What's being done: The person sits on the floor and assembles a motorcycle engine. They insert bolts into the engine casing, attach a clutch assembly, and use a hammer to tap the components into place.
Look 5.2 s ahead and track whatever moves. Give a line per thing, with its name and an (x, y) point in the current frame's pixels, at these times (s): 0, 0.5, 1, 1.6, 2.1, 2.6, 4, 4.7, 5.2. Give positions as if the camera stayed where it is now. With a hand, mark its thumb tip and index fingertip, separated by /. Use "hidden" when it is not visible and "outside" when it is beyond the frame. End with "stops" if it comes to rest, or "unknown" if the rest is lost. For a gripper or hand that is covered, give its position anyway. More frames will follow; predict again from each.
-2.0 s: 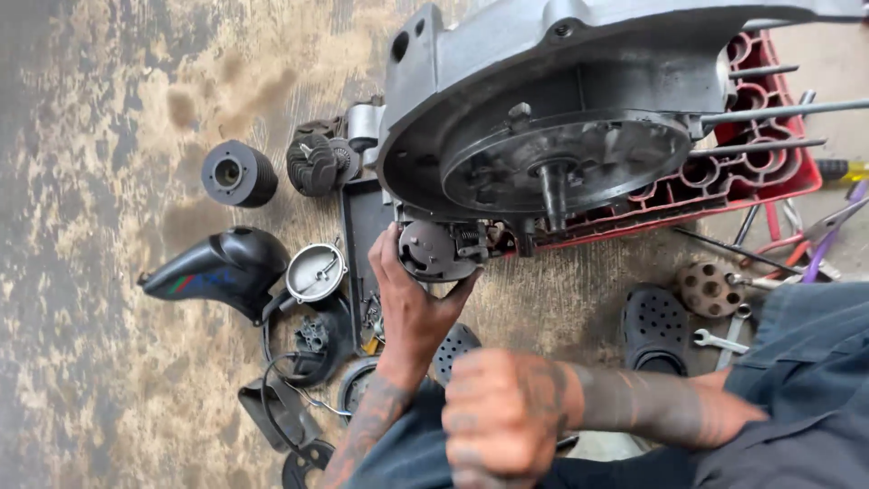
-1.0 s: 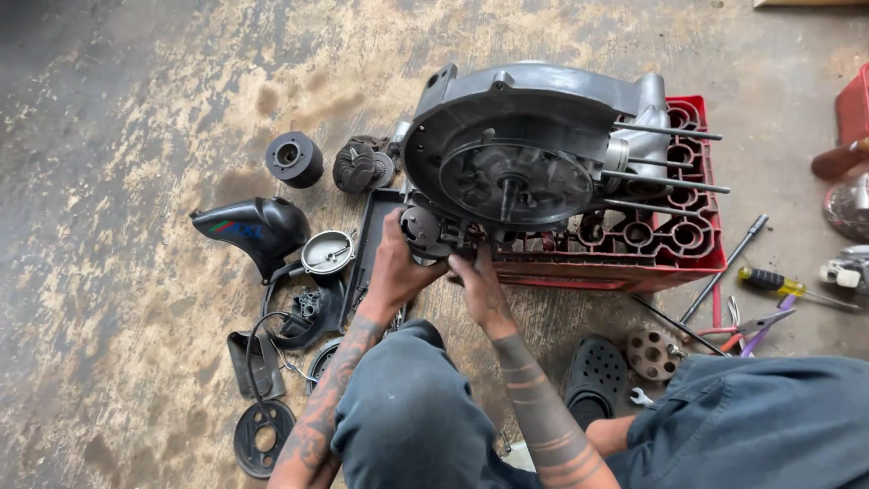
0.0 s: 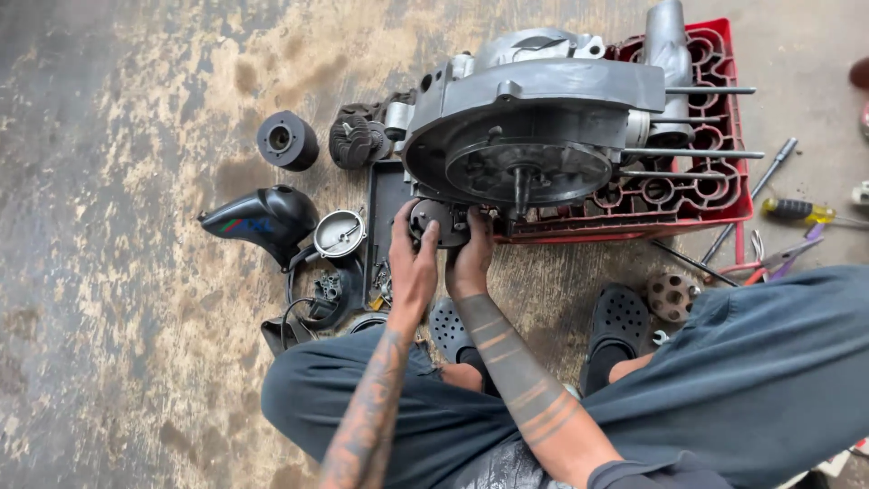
black rubber mallet: hidden hidden hidden hidden hidden hidden (756, 392) (706, 397) (458, 410)
round grey metal gear selector housing: (439, 223) (437, 229) (436, 227) (445, 227) (423, 233) (427, 221) (450, 252) (435, 228) (407, 237)
left hand: (431, 223)/(416, 199) (420, 213)/(414, 203) (420, 216)/(410, 208) (352, 245)/(376, 228) (385, 247)/(399, 236) (363, 255)/(371, 235) (477, 288)/(462, 245) (423, 261)/(420, 220) (365, 259)/(372, 239)
right hand: (475, 213)/(477, 207) (469, 212)/(491, 218) (471, 222)/(489, 216) (470, 283)/(476, 278) (491, 289)/(492, 297) (620, 305)/(616, 284) (713, 393)/(731, 390) (705, 434)/(690, 422) (500, 444)/(505, 418)

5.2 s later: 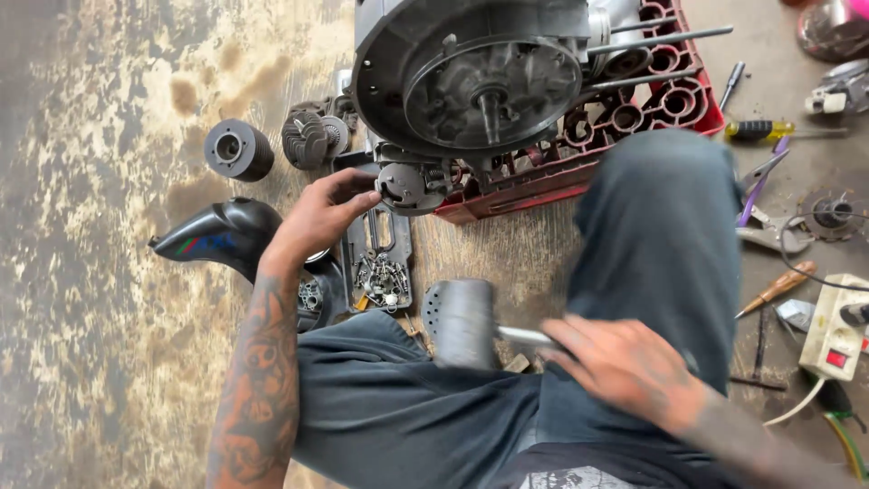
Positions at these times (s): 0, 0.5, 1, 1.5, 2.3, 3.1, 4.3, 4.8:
black rubber mallet: (502, 333) (479, 296) (479, 277) (500, 269) (486, 252) (526, 230) (478, 267) (482, 289)
left hand: (375, 201)/(378, 186) (372, 204)/(374, 184) (379, 199)/(372, 171) (377, 196)/(372, 175) (378, 178)/(382, 176) (370, 177)/(371, 166) (341, 185)/(358, 165) (356, 185)/(368, 158)
right hand: (553, 354)/(552, 327) (515, 260)/(506, 254) (511, 251)/(503, 242) (513, 290)/(519, 294) (485, 259)/(489, 278) (525, 238)/(522, 270) (515, 257)/(520, 255) (492, 257)/(506, 255)

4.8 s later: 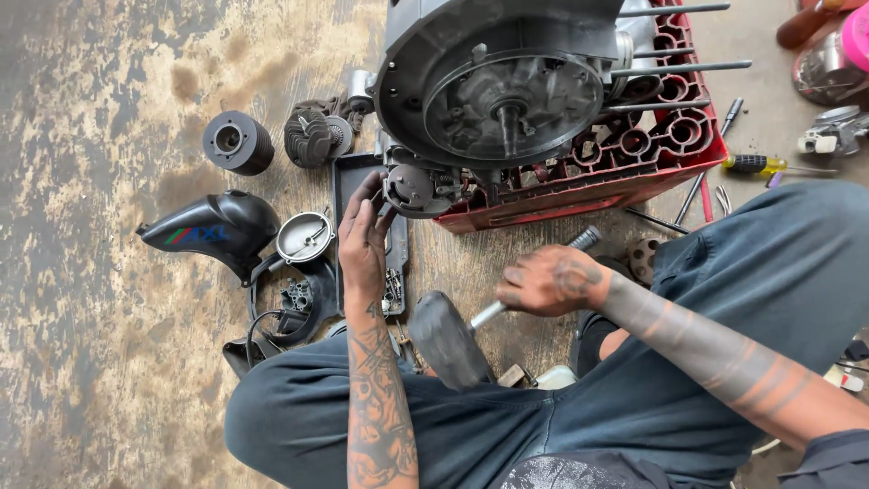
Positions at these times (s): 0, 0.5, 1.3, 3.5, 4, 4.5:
black rubber mallet: (485, 315) (477, 287) (501, 293) hidden (246, 120) (36, 270)
round grey metal gear selector housing: (415, 189) (414, 192) (409, 195) (379, 189) (377, 202) (411, 231)
left hand: (362, 200)/(375, 171) (365, 203)/(380, 177) (375, 202)/(371, 181) (381, 226)/(374, 194) (375, 235)/(364, 198) (379, 237)/(382, 204)
right hand: (497, 282)/(511, 281) (499, 298)/(503, 293) (515, 299)/(501, 315) unknown

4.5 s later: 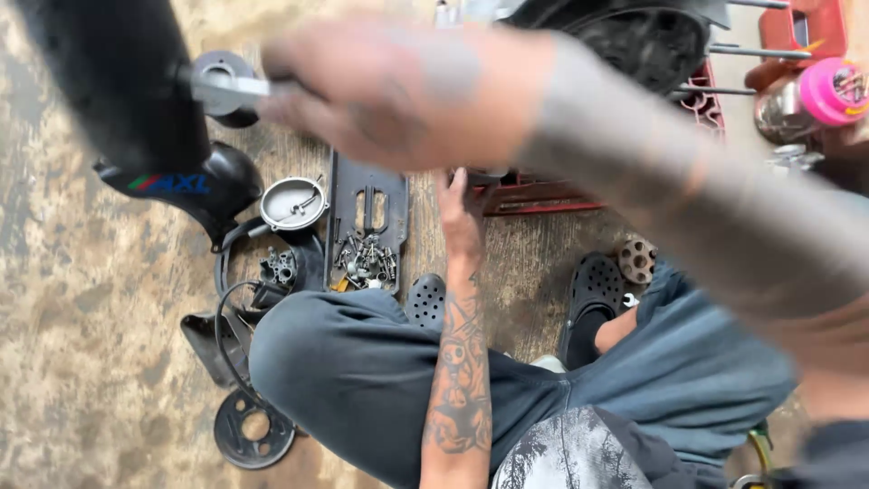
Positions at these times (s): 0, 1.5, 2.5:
black rubber mallet: (204, 88) (587, 261) (587, 261)
round grey metal gear selector housing: (486, 174) (500, 156) (491, 189)
left hand: (457, 175)/(453, 145) (505, 149)/(488, 133) (448, 193)/(451, 175)
right hand: (284, 116)/(321, 103) (535, 163)/(531, 170) (538, 171)/(520, 163)

